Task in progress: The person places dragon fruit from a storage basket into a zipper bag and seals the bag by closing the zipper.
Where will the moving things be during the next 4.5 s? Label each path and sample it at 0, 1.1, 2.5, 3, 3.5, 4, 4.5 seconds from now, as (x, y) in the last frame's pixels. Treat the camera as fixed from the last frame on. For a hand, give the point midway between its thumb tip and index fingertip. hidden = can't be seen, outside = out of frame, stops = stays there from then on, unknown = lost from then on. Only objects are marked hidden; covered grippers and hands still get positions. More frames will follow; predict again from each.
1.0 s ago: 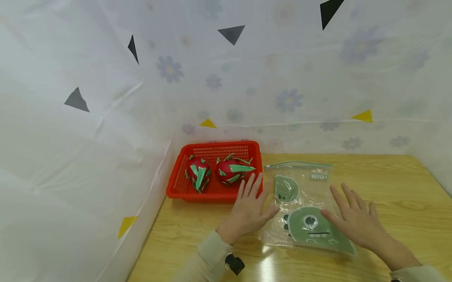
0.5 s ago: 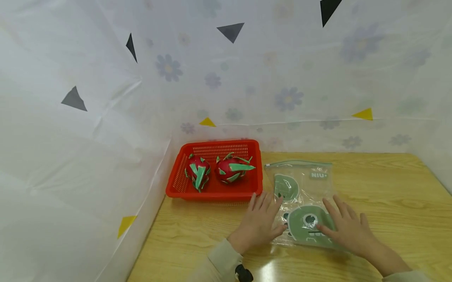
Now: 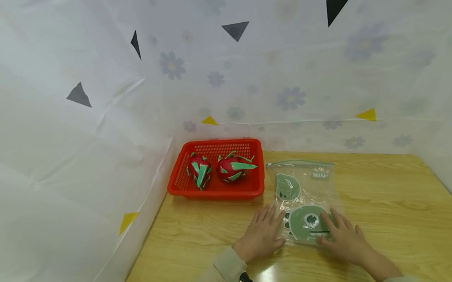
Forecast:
left hand: (286, 225) (282, 227) (264, 208) (260, 200) (252, 182) (242, 174) (243, 168)
right hand: (320, 227) (314, 226) (280, 196) (282, 188) (275, 181) (260, 176) (258, 181)

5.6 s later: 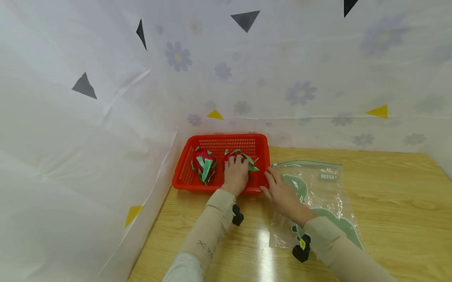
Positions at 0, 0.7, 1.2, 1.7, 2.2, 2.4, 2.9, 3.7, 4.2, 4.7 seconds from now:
red and green dragon fruit: (238, 161) (239, 165) (244, 164) (260, 165) (278, 169) (282, 172) (280, 169) (261, 161) stops
left hand: (249, 167) (241, 160) (243, 156) (257, 152) (271, 157) (273, 158) (278, 160) (258, 152) stops
right hand: (265, 181) (266, 181) (266, 181) (270, 168) (279, 165) (282, 167) (284, 167) (294, 161) (301, 167) (302, 168)

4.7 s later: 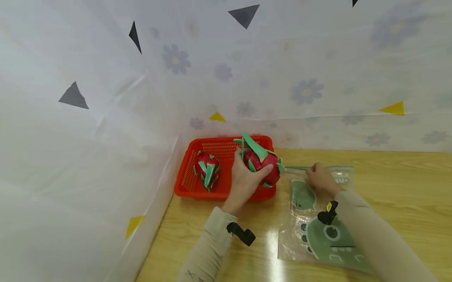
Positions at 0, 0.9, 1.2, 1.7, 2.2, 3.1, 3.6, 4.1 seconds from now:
red and green dragon fruit: (263, 165) (266, 168) (268, 169) (289, 176) (297, 190) (298, 209) (295, 206) (282, 192)
clear zipper bag with green dinosaur print: (323, 215) (369, 217) (362, 205) (353, 213) (346, 222) (358, 217) (352, 210) (344, 226)
left hand: (262, 157) (266, 158) (268, 160) (282, 161) (286, 170) (305, 201) (300, 198) (285, 182)
right hand: (311, 171) (330, 164) (326, 185) (313, 195) (317, 191) (316, 189) (314, 187) (303, 195)

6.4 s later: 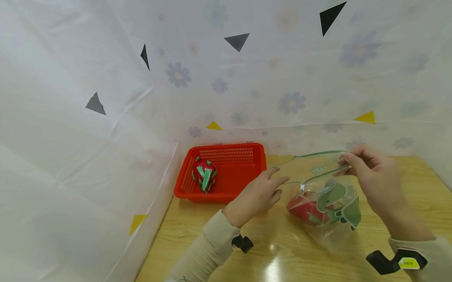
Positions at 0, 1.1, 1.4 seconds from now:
clear zipper bag with green dinosaur print: (323, 197) (312, 206) (311, 204)
left hand: (286, 183) (269, 196) (258, 182)
right hand: (346, 159) (321, 183) (321, 180)

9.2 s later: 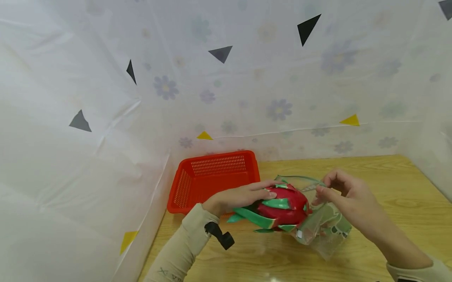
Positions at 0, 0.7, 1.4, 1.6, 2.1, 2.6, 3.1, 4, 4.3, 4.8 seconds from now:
red and green dragon fruit: hidden hidden hidden hidden hidden hidden (286, 227) (292, 222) (292, 225) (321, 233)
red and green dragon fruit: (284, 207) (288, 209) (302, 225) (303, 223) (305, 225) (308, 225) (316, 220) (320, 209) (315, 207) (318, 205)
clear zipper bag with green dinosaur print: (318, 215) (305, 214) (301, 217) (300, 216) (304, 216) (309, 212) (309, 214) (308, 205) (305, 205) (316, 205)
left hand: (282, 188) (279, 188) (284, 199) (286, 197) (293, 200) (295, 185) (297, 179) (293, 173) (287, 171) (271, 180)
right hand: (323, 190) (320, 189) (322, 186) (324, 184) (327, 183) (335, 186) (346, 198) (352, 209) (356, 205) (366, 187)

